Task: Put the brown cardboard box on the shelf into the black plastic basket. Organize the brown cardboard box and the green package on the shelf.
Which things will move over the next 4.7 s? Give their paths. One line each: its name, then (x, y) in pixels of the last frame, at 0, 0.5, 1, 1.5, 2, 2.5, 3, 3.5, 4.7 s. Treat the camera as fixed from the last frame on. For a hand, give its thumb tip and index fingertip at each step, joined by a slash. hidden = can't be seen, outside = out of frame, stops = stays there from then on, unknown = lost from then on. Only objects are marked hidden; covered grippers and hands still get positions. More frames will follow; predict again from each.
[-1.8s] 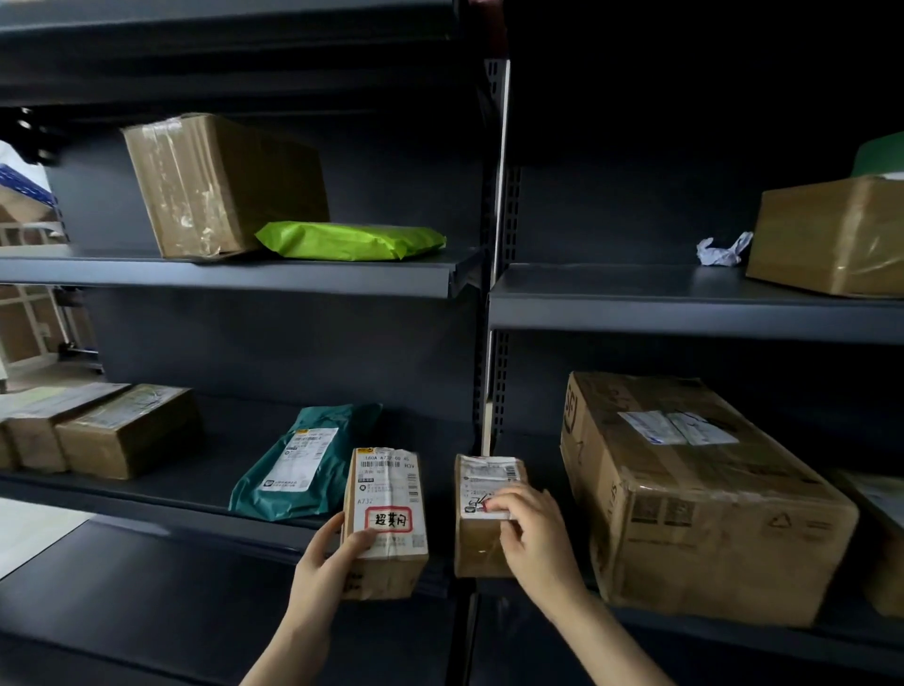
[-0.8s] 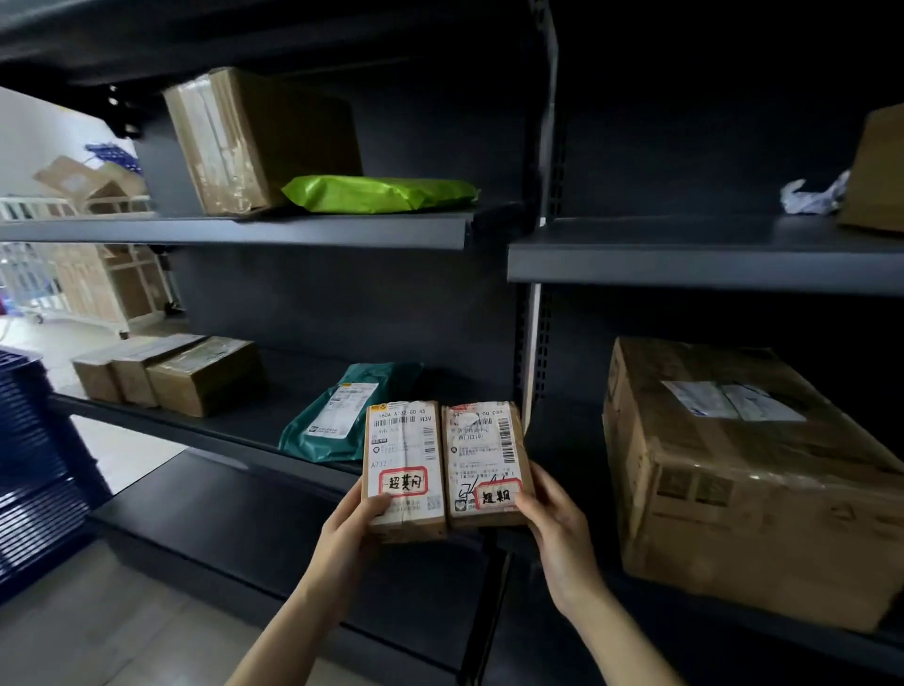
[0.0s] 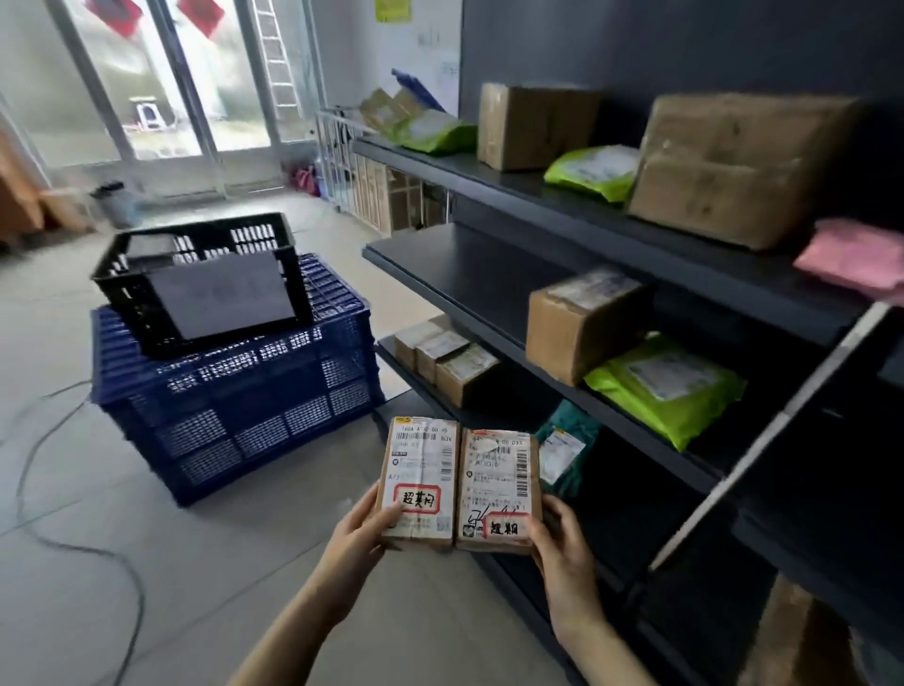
small cardboard box with yellow-marked label: (420, 481) (162, 347) (41, 304) (96, 227) (133, 209) (163, 205) (181, 214) (176, 222) (128, 178)
small cardboard box with scribbled label: (497, 489) (229, 340) (98, 275) (168, 216) (176, 189) (195, 188) (211, 205) (205, 219) (157, 174)
left hand: (407, 516)/(407, 476) (160, 383)/(168, 347) (44, 336)/(60, 315) (105, 248)/(104, 245) (132, 227)/(134, 224) (161, 221)/(163, 219) (181, 229)/(176, 233) (170, 236)/(167, 239) (148, 212)/(127, 201)
right hand: (522, 518)/(529, 499) (308, 380)/(326, 353) (197, 311)/(196, 295) (216, 242)/(219, 235) (213, 211)/(216, 204) (222, 205)/(228, 204) (231, 223)/(237, 225) (218, 238)/(229, 238) (195, 211)/(210, 195)

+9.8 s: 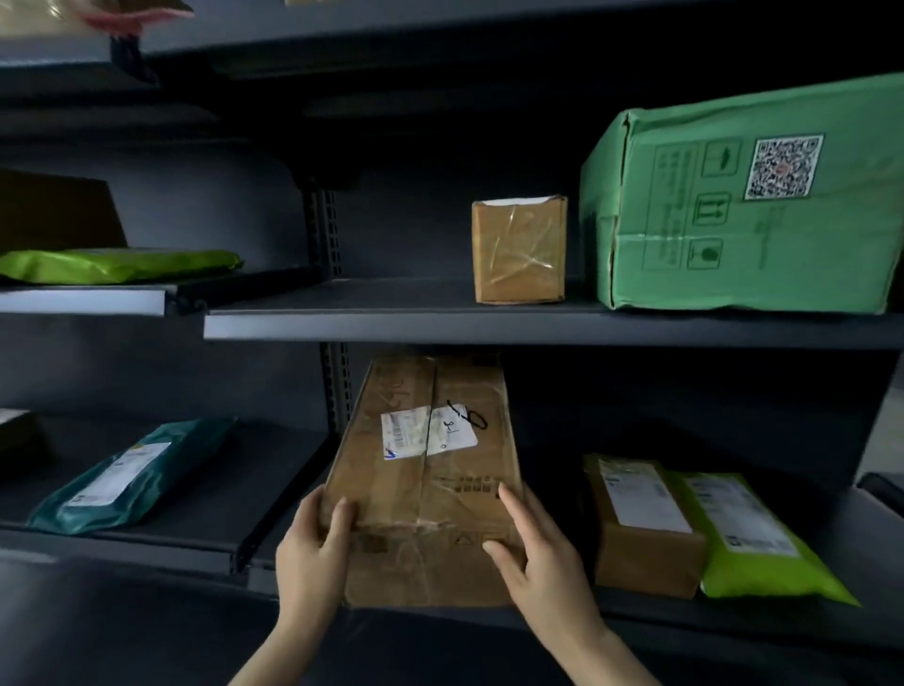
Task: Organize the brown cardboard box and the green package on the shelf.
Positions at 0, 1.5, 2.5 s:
large taped cardboard box: (424, 474) (362, 479) (362, 479)
small brown box with white label: (643, 521) (595, 505) (545, 503)
lime green mailer package: (751, 535) (751, 535) (694, 516)
left hand: (345, 496)/(331, 479) (589, 521)/(553, 495) (614, 580)/(600, 542)
right hand: (479, 538)/(498, 469) (632, 564)/(628, 520) (719, 595)/(704, 548)

